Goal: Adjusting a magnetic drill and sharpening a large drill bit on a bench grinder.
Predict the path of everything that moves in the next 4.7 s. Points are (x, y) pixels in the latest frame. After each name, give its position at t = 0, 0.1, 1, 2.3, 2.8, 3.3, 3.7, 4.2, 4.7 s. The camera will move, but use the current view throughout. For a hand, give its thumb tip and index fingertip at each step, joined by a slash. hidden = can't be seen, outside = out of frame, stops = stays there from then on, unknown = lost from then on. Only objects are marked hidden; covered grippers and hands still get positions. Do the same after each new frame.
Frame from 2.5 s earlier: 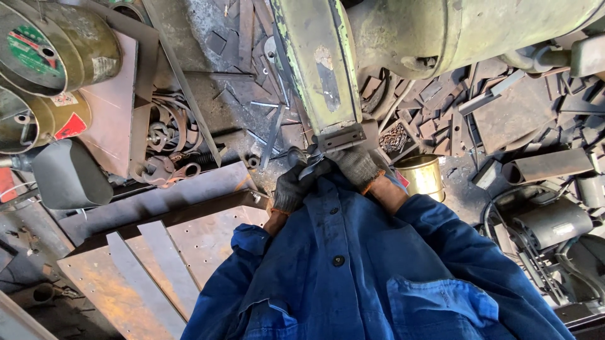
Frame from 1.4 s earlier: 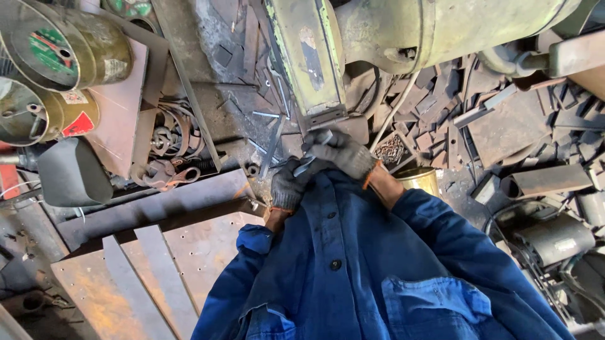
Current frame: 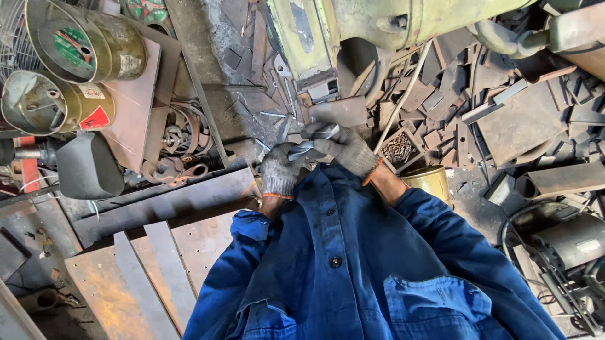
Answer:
left hand: (304, 155)/(294, 144) (305, 154)/(297, 149) stops
right hand: (315, 146)/(306, 132) (312, 137)/(309, 116) (305, 121)/(311, 120) (307, 130)/(305, 128) (307, 132)/(303, 126) (308, 127)/(314, 130) (307, 129)/(310, 128) (319, 141)/(312, 131) (323, 142)/(323, 138)

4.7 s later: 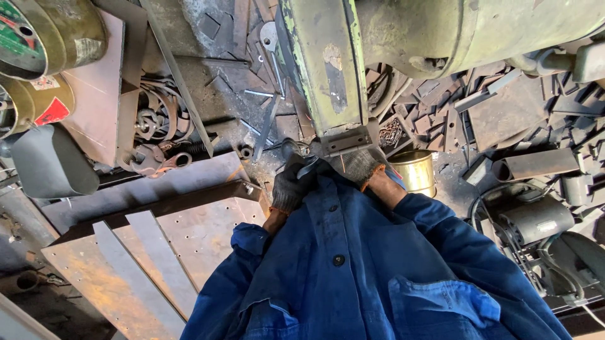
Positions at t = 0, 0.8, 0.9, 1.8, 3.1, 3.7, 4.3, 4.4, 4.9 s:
left hand: (314, 177)/(305, 164) (314, 170)/(308, 163) (314, 171)/(307, 162) (315, 170)/(309, 161) (318, 172)/(307, 167) (324, 176)/(311, 175) (317, 171)/(309, 170) (317, 171)/(310, 169) (314, 169)/(309, 163)
right hand: (331, 155)/(330, 148) (326, 151)/(322, 139) (328, 152)/(324, 140) (316, 156)/(321, 144) (321, 152)/(320, 143) (321, 148)/(322, 140) (319, 143)/(321, 137) (318, 146)/(324, 142) (326, 154)/(319, 142)

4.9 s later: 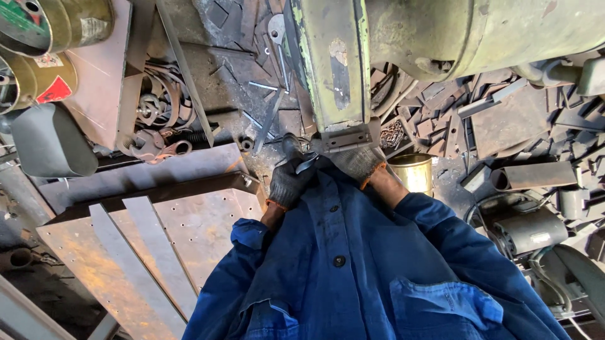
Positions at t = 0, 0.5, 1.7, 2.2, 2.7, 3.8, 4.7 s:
large steel twist drill bit: (310, 161) (309, 161) (310, 158) (311, 158) (312, 158) (328, 173) (320, 152)
left hand: (313, 167)/(308, 161) (312, 168)/(305, 160) (314, 169)/(304, 165) (314, 169)/(307, 167) (315, 168)/(309, 166) (321, 176)/(310, 165) (318, 170)/(309, 169)
right hand: (325, 153)/(319, 141) (323, 157)/(316, 143) (321, 146)/(320, 138) (320, 146)/(320, 140) (317, 144)/(319, 136) (334, 194)/(330, 177) (319, 153)/(324, 139)

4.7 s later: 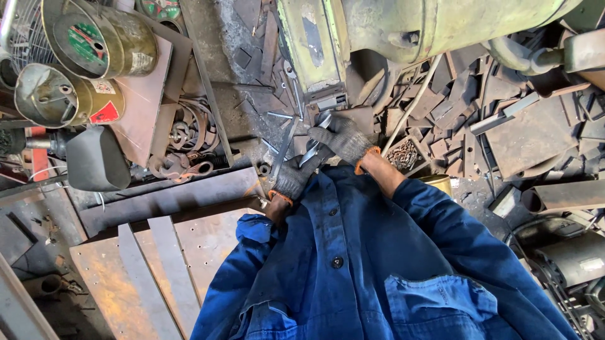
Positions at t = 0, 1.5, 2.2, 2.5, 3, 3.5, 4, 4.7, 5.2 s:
large steel twist drill bit: (316, 142) (309, 150) (311, 156) (311, 154) (311, 153) (310, 149) (311, 152) (311, 151) (313, 140)
left hand: (316, 163)/(309, 166) (315, 159)/(310, 161) (313, 160)/(310, 158) (314, 159)/(311, 155) (315, 159)/(313, 157) (313, 156)/(312, 156) (315, 160)/(312, 160) (315, 158)/(311, 161) (315, 155)/(306, 146)
right hand: (310, 134)/(318, 127) (318, 134)/(316, 129) (325, 150)/(318, 142) (322, 150)/(315, 140) (320, 143)/(312, 136) (317, 134)/(315, 127) (322, 138)/(316, 131) (324, 141)/(319, 129) (313, 139)/(312, 116)

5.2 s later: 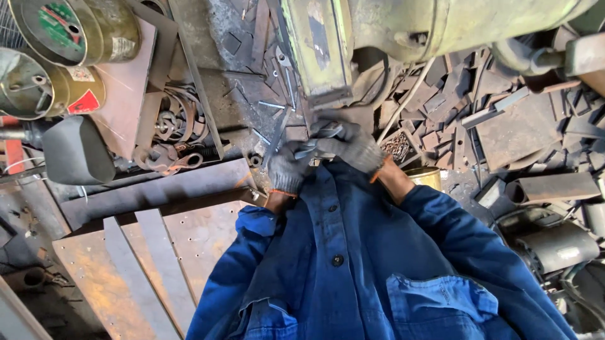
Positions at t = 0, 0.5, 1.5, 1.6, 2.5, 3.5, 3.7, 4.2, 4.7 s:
large steel twist drill bit: (315, 144) (351, 168) (406, 209) (401, 207) (375, 187) (355, 159) (351, 152) (327, 142) (314, 137)
left hand: (316, 158)/(306, 147) (339, 173)/(332, 154) (388, 225)/(383, 198) (386, 222)/(378, 195) (373, 196)/(370, 171) (350, 179)/(349, 156) (345, 178)/(344, 161) (322, 163)/(316, 145) (307, 158)/(301, 143)
right hand: (317, 146)/(315, 121) (362, 184)/(353, 163) (436, 230)/(415, 191) (431, 228)/(413, 192) (376, 214)/(370, 185) (347, 174)/(355, 159) (340, 168)/(352, 150) (322, 140)/(331, 130) (317, 132)/(316, 123)

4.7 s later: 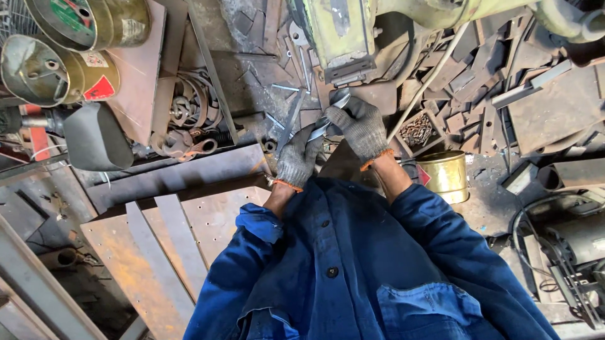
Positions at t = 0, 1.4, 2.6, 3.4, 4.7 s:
large steel twist drill bit: (327, 117) (330, 116) (329, 118) (338, 122) (329, 116)
left hand: (319, 140)/(313, 124) (324, 138)/(317, 128) (320, 142)/(315, 127) (332, 150)/(334, 149) (320, 127)/(317, 141)
right hand: (329, 111)/(329, 102) (332, 107)/(332, 98) (330, 105)/(330, 101) (340, 124)/(334, 109) (328, 106)/(333, 113)

